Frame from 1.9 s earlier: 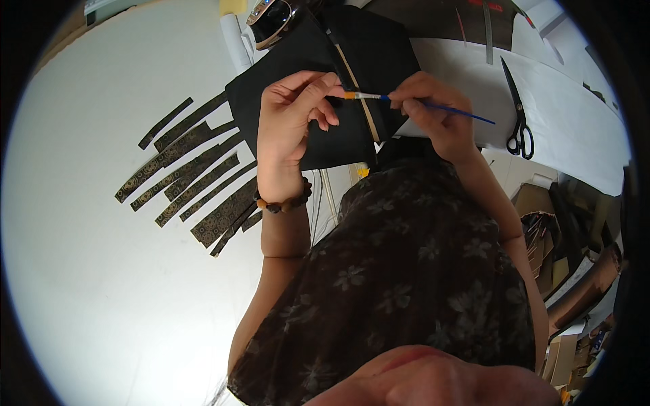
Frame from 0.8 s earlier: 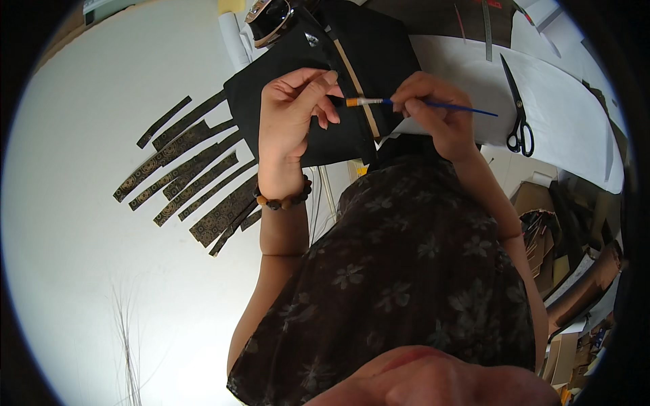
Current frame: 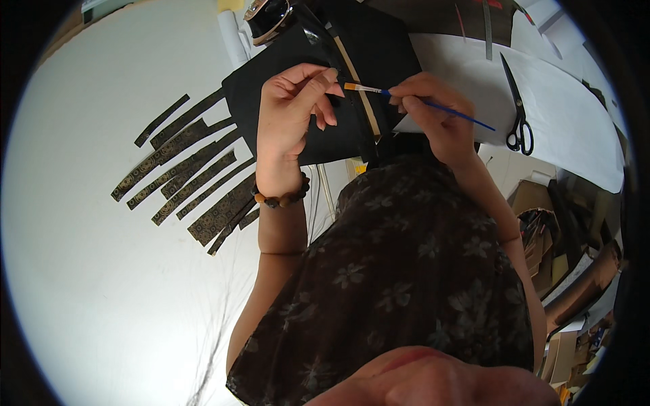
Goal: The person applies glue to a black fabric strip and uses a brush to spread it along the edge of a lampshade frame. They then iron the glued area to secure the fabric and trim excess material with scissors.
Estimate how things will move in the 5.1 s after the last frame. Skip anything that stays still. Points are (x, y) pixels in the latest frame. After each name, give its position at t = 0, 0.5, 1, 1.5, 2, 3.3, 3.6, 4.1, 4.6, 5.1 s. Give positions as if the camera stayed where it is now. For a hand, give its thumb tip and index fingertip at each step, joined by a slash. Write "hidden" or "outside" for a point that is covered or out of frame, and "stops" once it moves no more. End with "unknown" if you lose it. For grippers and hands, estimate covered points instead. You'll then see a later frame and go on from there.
blue-handled paintbrush: (419, 100) (419, 108) (420, 114) (421, 124) (427, 133) (425, 125) (424, 130) (420, 131) (425, 142) (424, 142)
left hand: (328, 73)/(336, 77) (329, 71)/(337, 78) (329, 72)/(336, 76) (329, 72)/(336, 78) (329, 72)/(336, 78) (339, 96)/(346, 100) stops
right hand: (410, 103)/(398, 100) (414, 109)/(398, 106) (409, 115)/(398, 113) (411, 122)/(402, 118) (414, 128)/(403, 126) (413, 127)/(402, 123) (412, 132)/(402, 128) (409, 132)/(400, 132) (412, 142)/(402, 139) (413, 140)/(404, 137)

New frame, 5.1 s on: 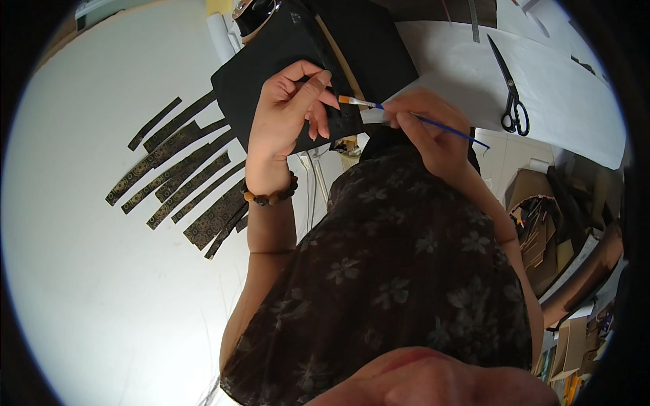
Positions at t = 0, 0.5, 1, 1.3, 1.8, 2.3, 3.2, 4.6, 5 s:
blue-handled paintbrush: (414, 116) (417, 120) (415, 117) (414, 116) (416, 121) (418, 126) (422, 119) (419, 105) (437, 85)
right hand: (403, 114)/(393, 112) (404, 119)/(395, 118) (401, 117)/(391, 115) (399, 114)/(389, 112) (403, 121)/(393, 120) (402, 126)/(394, 124) (408, 119)/(395, 117) (400, 107)/(388, 107) (433, 86)/(413, 80)

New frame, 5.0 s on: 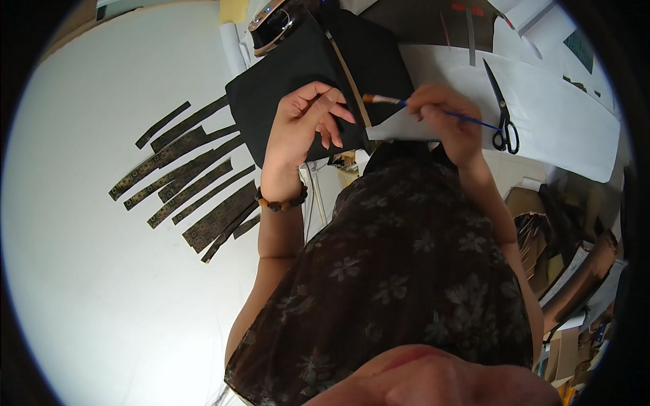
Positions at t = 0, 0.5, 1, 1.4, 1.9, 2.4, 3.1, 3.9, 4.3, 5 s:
blue-handled paintbrush: (432, 108) (488, 58) outside outside (351, 29) outside (287, 1) (348, 23) (426, 3) (363, 5)
black and copper cordless iron: (274, 26) (274, 26) (274, 26) (274, 26) (274, 26) (275, 31) (187, 54) (345, 88) (399, 73) (369, 101)
left hand: (331, 93)/(341, 99) (307, 98)/(301, 85) (306, 125)/(293, 113) (273, 179)/(275, 178) (299, 153)/(285, 140) (279, 157)/(272, 153) (252, 138)/(238, 125) (266, 117)/(258, 109) (264, 118)/(258, 111) (275, 102)/(274, 97)
right hand: (429, 109)/(411, 103) (474, 44)/(456, 47) outside outside (349, 87)/(346, 50) (265, 9)/outside (150, 31)/(147, 4) (327, 46)/(339, 10) (380, 28)/(423, 4) (328, 43)/(350, 5)

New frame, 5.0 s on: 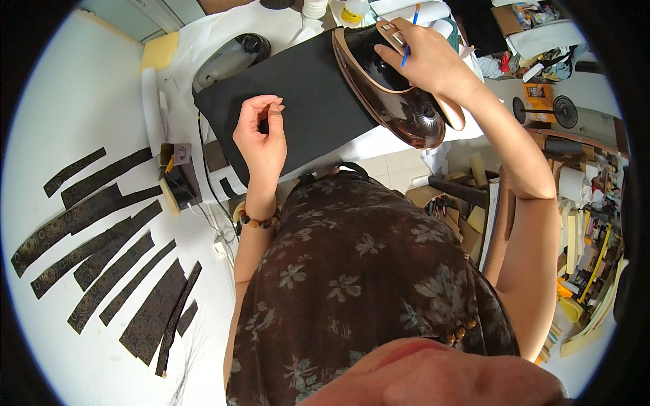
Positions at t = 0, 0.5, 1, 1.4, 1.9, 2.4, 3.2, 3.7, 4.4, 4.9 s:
blue-handled paintbrush: (412, 28) (410, 33) (410, 36) (409, 36) (435, 10) (369, 19) (383, 46) (390, 53) (391, 51) (400, 56)
black and copper cordless iron: (394, 85) (388, 85) (389, 85) (389, 86) (387, 41) (352, 51) (359, 69) (364, 77) (364, 72) (371, 86)
left hand: (275, 104)/(275, 99) (268, 104)/(271, 101) (277, 111)/(281, 117) (279, 119)/(279, 123) (282, 111)/(278, 129) (280, 110)/(273, 127) (281, 105)/(277, 114) (293, 109)/(283, 99) (290, 107)/(289, 100) (287, 108)/(286, 100)
right hand: (380, 44)/(391, 28) (379, 47)/(396, 36) (380, 49)/(398, 38) (380, 48)/(397, 37) (395, 19)/(398, 0) (344, 43)/(357, 21) (362, 69)/(379, 42) (370, 81)/(386, 54) (377, 80)/(389, 56) (382, 92)/(397, 67)

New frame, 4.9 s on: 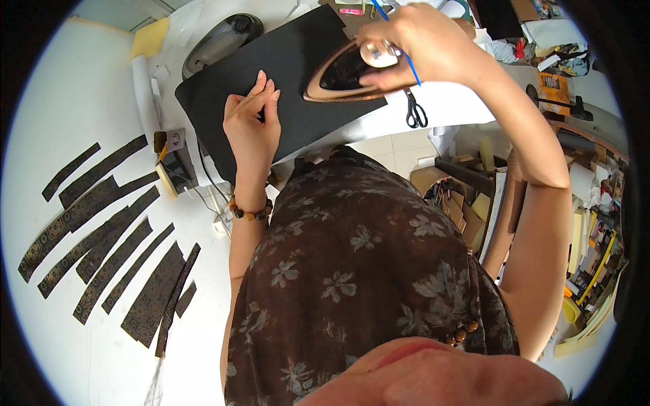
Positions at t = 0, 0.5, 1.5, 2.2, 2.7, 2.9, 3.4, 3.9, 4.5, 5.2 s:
blue-handled paintbrush: (397, 37) (425, 47) (436, 36) outside (381, 1) outside (381, 8) (452, 29) (442, 36) (447, 45)
black and copper cordless iron: (364, 69) (385, 76) (403, 68) (361, 15) (364, 31) (362, 24) (358, 34) (406, 63) (401, 59) (407, 70)
left hand: (274, 93)/(273, 84) (272, 91)/(271, 83) (338, 81)/(334, 58) (300, 67)/(287, 59) (263, 70)/(265, 69) (266, 68)/(268, 67) (268, 69)/(266, 70) (269, 69)/(272, 69) (282, 69)/(286, 72) (302, 68)/(289, 67)
right hand: (375, 77)/(393, 49) (394, 81)/(399, 54) (401, 32)/(416, 45) outside (350, 21)/(379, 5) (349, 13)/outside (348, 23)/(374, 4) (420, 50)/(422, 37) (408, 34)/(417, 44) (418, 42)/(418, 53)

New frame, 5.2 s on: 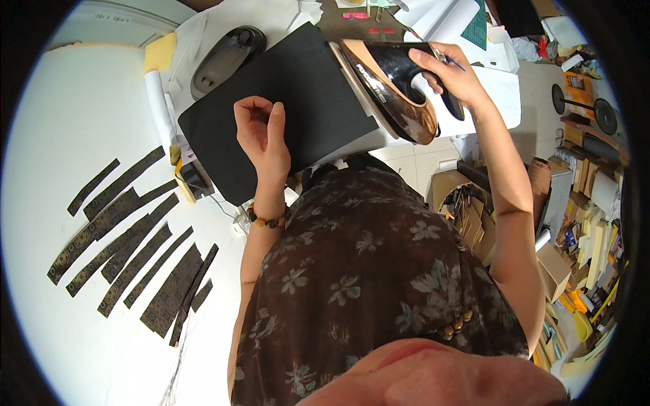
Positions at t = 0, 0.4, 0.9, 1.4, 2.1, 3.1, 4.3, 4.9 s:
blue-handled paintbrush: (443, 55) (450, 52) (445, 22) (400, 5) (329, 23) (506, 115) (490, 105) (482, 131)
black and copper cordless iron: (398, 87) (402, 84) (392, 60) (379, 32) (327, 51) (449, 126) (452, 113) (438, 130)
left hand: (280, 102)/(268, 102) (285, 103)/(271, 102) (286, 102)/(274, 104) (278, 98)/(275, 104) (260, 104)/(263, 115) (309, 91)/(295, 79) (410, 123)/(400, 104) (336, 58)/(314, 53)
right hand: (407, 55)/(411, 65) (405, 52)/(413, 58) (395, 39)/(421, 37) (358, 17)/outside (311, 53)/(333, 21) (467, 138)/(482, 125) (460, 111)/(468, 98) (449, 130)/(459, 118)

